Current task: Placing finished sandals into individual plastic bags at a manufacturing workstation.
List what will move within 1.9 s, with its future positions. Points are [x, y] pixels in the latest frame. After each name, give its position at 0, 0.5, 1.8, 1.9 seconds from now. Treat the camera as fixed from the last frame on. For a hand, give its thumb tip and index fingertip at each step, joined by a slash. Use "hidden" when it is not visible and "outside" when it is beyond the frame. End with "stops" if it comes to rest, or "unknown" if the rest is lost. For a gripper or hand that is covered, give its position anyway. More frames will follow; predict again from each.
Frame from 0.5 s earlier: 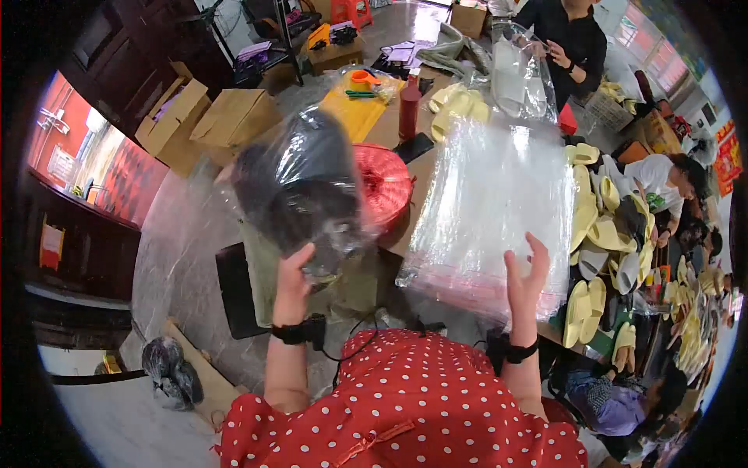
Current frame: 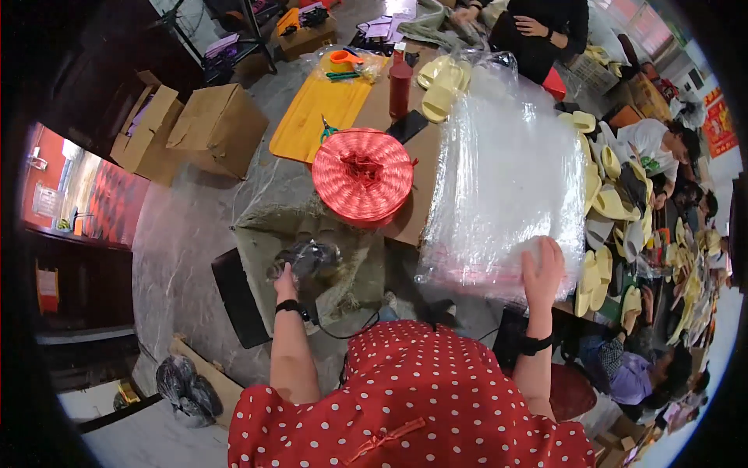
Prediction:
left hand: [289, 264]/[290, 270] [497, 267]/[507, 241] [479, 260]/[486, 233] [481, 261]/[488, 233]
right hand: [528, 255]/[543, 239] [521, 260]/[537, 246] [587, 299]/[589, 293] [590, 300]/[592, 295]

